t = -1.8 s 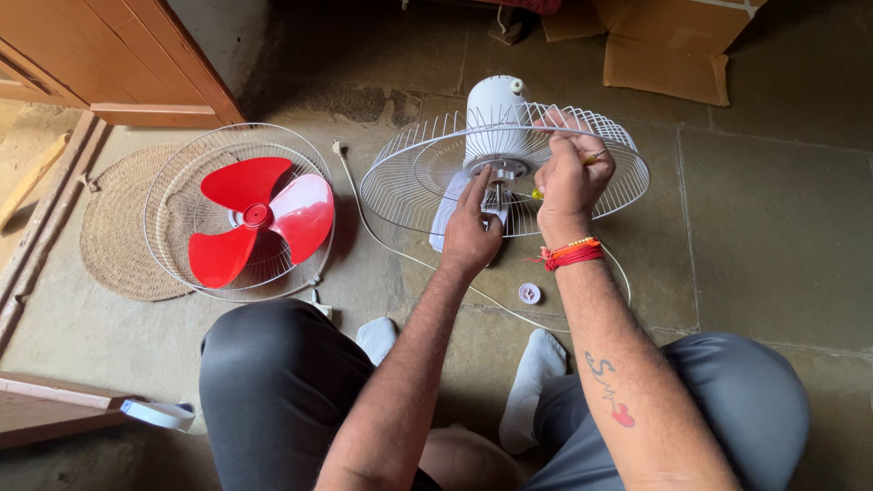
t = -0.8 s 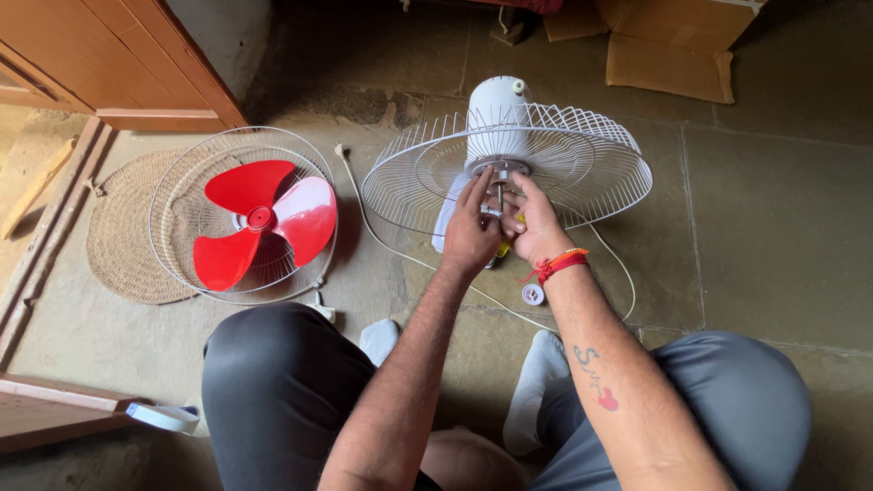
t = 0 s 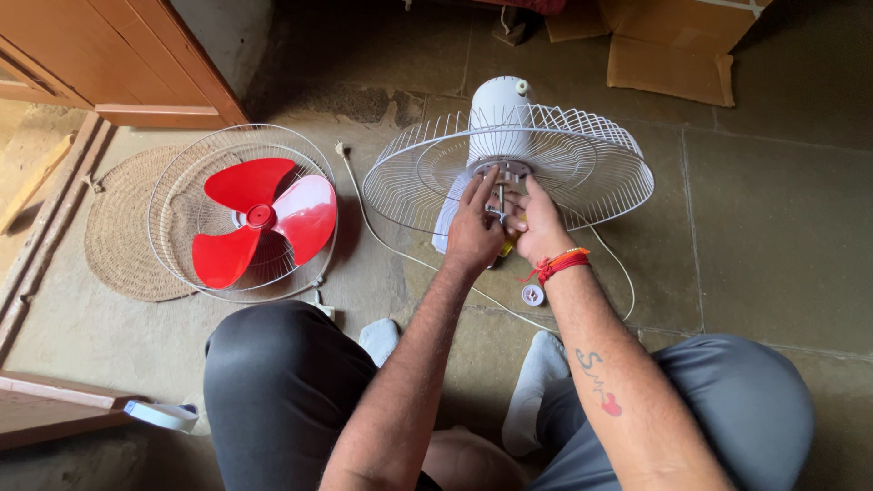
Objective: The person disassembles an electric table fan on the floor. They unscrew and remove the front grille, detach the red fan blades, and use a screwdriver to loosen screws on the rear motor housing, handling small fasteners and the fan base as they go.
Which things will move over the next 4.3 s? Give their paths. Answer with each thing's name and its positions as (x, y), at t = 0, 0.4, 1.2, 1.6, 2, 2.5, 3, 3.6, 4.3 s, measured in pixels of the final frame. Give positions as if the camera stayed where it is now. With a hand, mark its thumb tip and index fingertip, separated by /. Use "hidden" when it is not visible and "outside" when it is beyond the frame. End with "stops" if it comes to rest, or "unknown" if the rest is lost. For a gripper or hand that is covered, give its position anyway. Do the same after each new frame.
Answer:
white plastic grille lock nut: (502, 175) (504, 174) (504, 175) (504, 173) (503, 175) (504, 178) (500, 196) (505, 215) (552, 281)
yellow screwdriver: (509, 244) (510, 242) (506, 244) (508, 239) (510, 246) (508, 246) (503, 265) (516, 277) hidden
left hand: (488, 224)/(497, 165) (491, 223)/(497, 165) (491, 221)/(500, 165) (492, 223)/(499, 164) (488, 224)/(499, 166) (490, 221)/(493, 167) (492, 210)/(489, 184) (496, 224)/(492, 207) (495, 272)/(490, 256)
right hand: (531, 172)/(501, 189) (537, 171)/(511, 182) (526, 169)/(500, 179) (533, 171)/(512, 179) (523, 173)/(508, 183) (521, 169)/(503, 183) (515, 191)/(500, 209) (524, 208)/(505, 225) (553, 273)/(550, 275)

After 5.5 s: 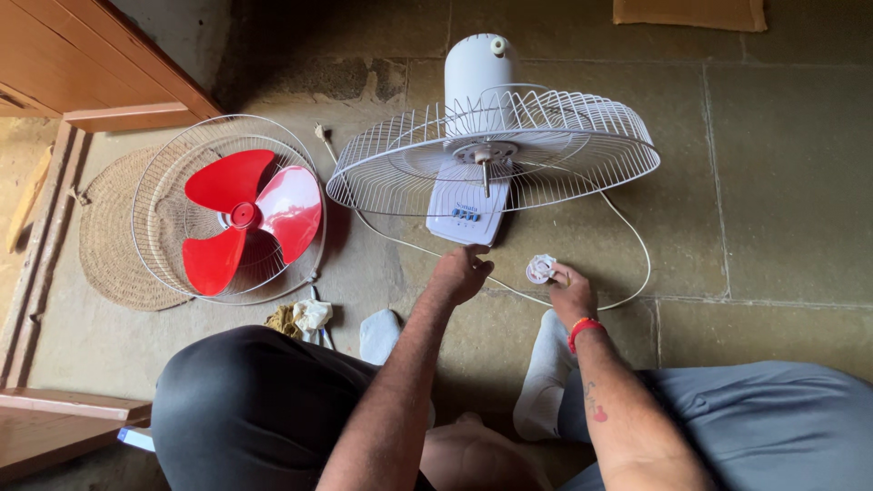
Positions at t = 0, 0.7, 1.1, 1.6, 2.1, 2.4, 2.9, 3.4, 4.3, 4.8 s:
white plastic grille lock nut: (542, 267) (536, 276) (535, 275) (531, 275) (529, 272) (529, 271) (537, 268) (555, 260) (605, 235) (610, 245)
small lavender blade cap: (537, 273) (537, 273) (537, 273) (534, 272) (531, 272) (529, 271) (537, 269) (555, 260) (605, 234) hidden
left hand: (492, 264)/(488, 247) (491, 263)/(488, 245) (493, 266)/(490, 247) (499, 275)/(495, 252) (503, 279)/(498, 256) (500, 281)/(496, 258) (503, 286)/(499, 262) (505, 288)/(502, 265) (500, 295)/(499, 274) (510, 281)/(510, 259)
right hand: (551, 277)/(546, 256) (541, 284)/(548, 256) (529, 288)/(548, 246) (521, 287)/(534, 248) (520, 279)/(528, 250) (517, 273)/(528, 248) (521, 270)/(535, 245) (536, 266)/(557, 247) (576, 237)/(619, 212) (640, 192)/(658, 193)

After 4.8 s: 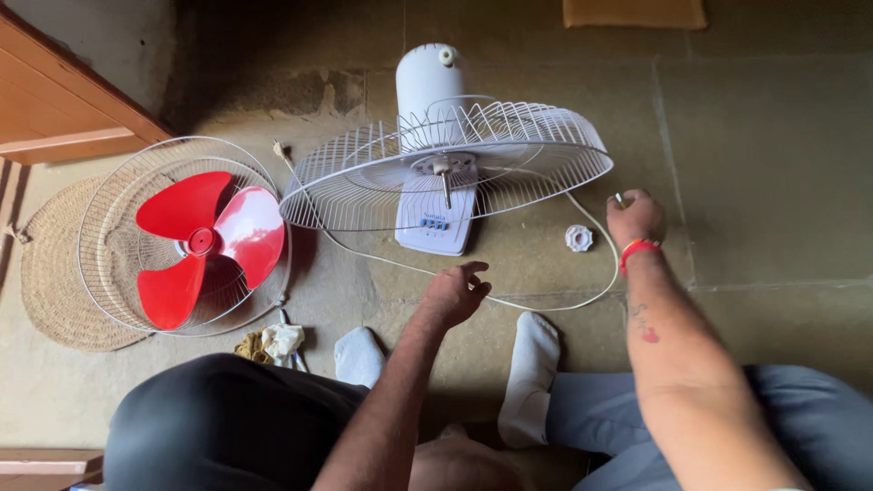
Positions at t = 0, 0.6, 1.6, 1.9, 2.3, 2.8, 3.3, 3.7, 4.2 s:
white wire rear fan grille: (445, 164) (445, 164) (443, 177) (450, 211) (471, 253) (528, 245) (534, 117) (526, 89) (450, 92)
yellow screwdriver: (621, 202) (614, 128) (591, 128) (536, 162) (535, 185) (655, 160) (778, 135) (775, 115) (705, 114)
left hand: (486, 287)/(485, 264) (465, 233)/(467, 215) (466, 227)/(454, 192) (461, 238)/(455, 212) (477, 278)/(474, 256) (398, 247)/(417, 237) (305, 175)/(347, 185) (342, 185)/(389, 200) (312, 204)/(358, 204)
right hand: (605, 189)/(622, 188) (578, 110)/(587, 92) (535, 125)/(500, 88) (538, 141)/(505, 115) (521, 178)/(499, 162) (632, 123)/(627, 110) (757, 52)/(733, 63) outside/(744, 32) outside/(664, 26)

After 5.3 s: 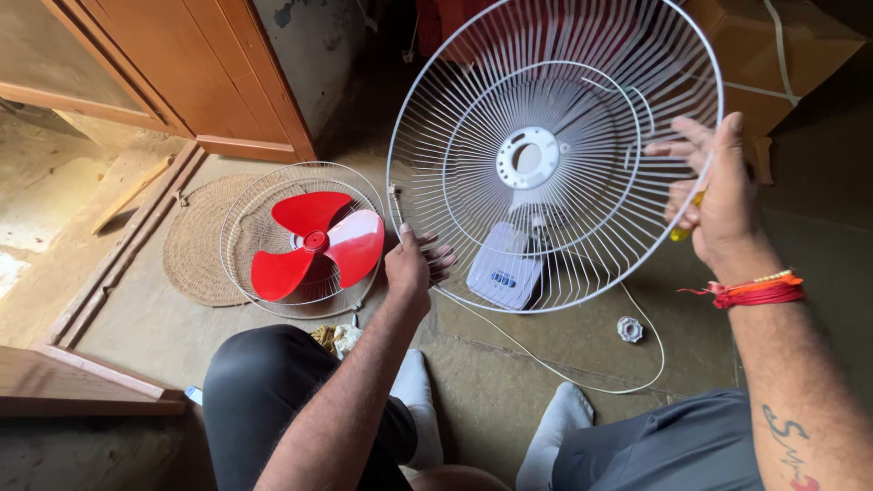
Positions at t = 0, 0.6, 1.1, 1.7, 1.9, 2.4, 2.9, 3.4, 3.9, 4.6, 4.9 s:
white wire rear fan grille: (535, 155) (496, 134) (452, 131) (320, 207) (306, 214) (302, 221) (303, 229) (303, 230) (304, 228) (325, 192) (335, 181)
left hand: (403, 227)/(434, 238) (384, 223)/(415, 229) (378, 228)/(398, 230) (324, 256)/(337, 257) (317, 260)/(327, 265) (310, 262)/(319, 271) (306, 274)/(317, 283) (312, 271)/(322, 284) (331, 268)/(316, 281) (355, 252)/(335, 255) (360, 249)/(343, 249)
right hand: (743, 121)/(673, 129) (610, 174)/(641, 135) (561, 207)/(590, 160) (553, 238)/(552, 214) (554, 254)/(550, 228) (544, 275)/(543, 253) (536, 280)/(535, 258) (535, 286)/(535, 266) (534, 287)/(534, 265) (515, 291)/(514, 274) (509, 292)/(508, 276)

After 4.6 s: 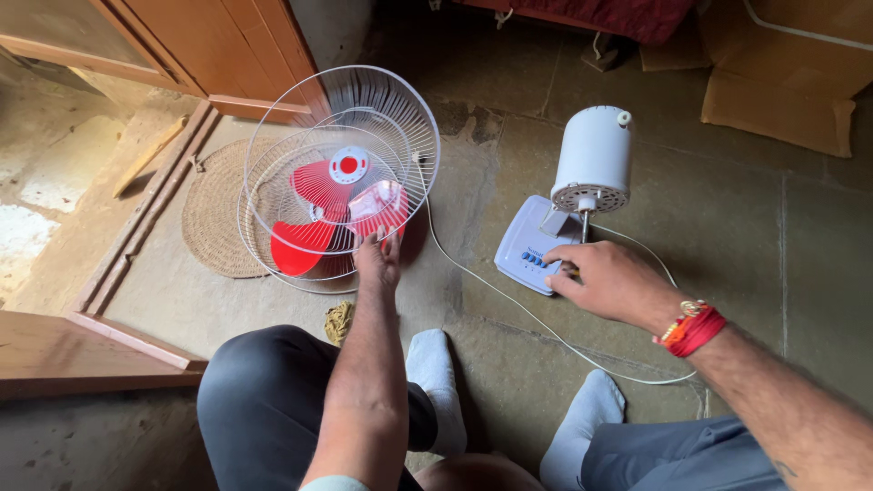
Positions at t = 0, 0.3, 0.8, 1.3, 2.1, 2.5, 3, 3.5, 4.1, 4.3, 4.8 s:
white wire rear fan grille: (345, 164) (356, 152) (330, 191) (327, 195) stops
yellow screwdriver: hidden hidden hidden hidden hidden (602, 233) (631, 207) (632, 195) (629, 203) (619, 218) (639, 220)
left hand: (376, 227)/(356, 228) (382, 224)/(364, 223) (356, 234)/(342, 243) (341, 232)/(349, 241) (462, 241)/(461, 232) (501, 252)/(505, 244) (531, 249)/(530, 233) (541, 256)/(544, 245) (539, 249)/(540, 238) (537, 245)/(539, 237) (542, 239)/(545, 232)
right hand: (551, 281)/(550, 261) (544, 282)/(543, 263) (555, 295)/(552, 275) (551, 301)/(552, 282) (544, 280)/(547, 261) (585, 246)/(591, 236) (639, 225)/(621, 189) (622, 203)/(615, 189) (616, 181)/(600, 183) (608, 194)/(605, 204) (634, 179)/(612, 194)

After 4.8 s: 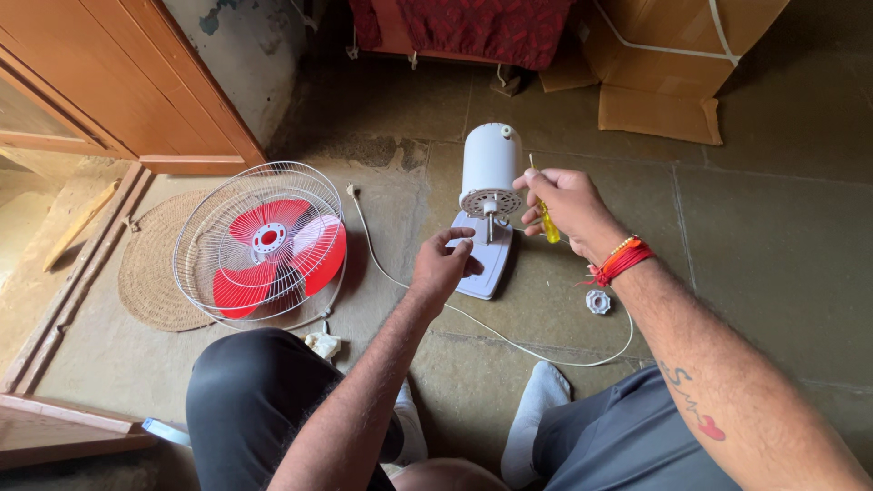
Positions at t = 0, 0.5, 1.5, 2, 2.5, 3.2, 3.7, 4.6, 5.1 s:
yellow screwdriver: (543, 209) (537, 221) (532, 217) (548, 211) (517, 223) (514, 224) (511, 225) (505, 233) (496, 218)
left hand: (470, 241)/(473, 236) (470, 244)/(469, 231) (469, 238)/(475, 232) (476, 236)/(473, 248) (451, 220)/(436, 211) (454, 291)/(457, 287) (431, 302)/(434, 299) (432, 325)/(431, 322) (450, 354)/(452, 332)
right hand: (530, 174)/(517, 191) (515, 191)/(513, 196) (528, 181)/(514, 186) (526, 194)/(516, 191) (502, 203)/(491, 202) (501, 228)/(512, 237) (507, 234)/(497, 227) (501, 241)/(495, 229) (495, 225)/(492, 222)

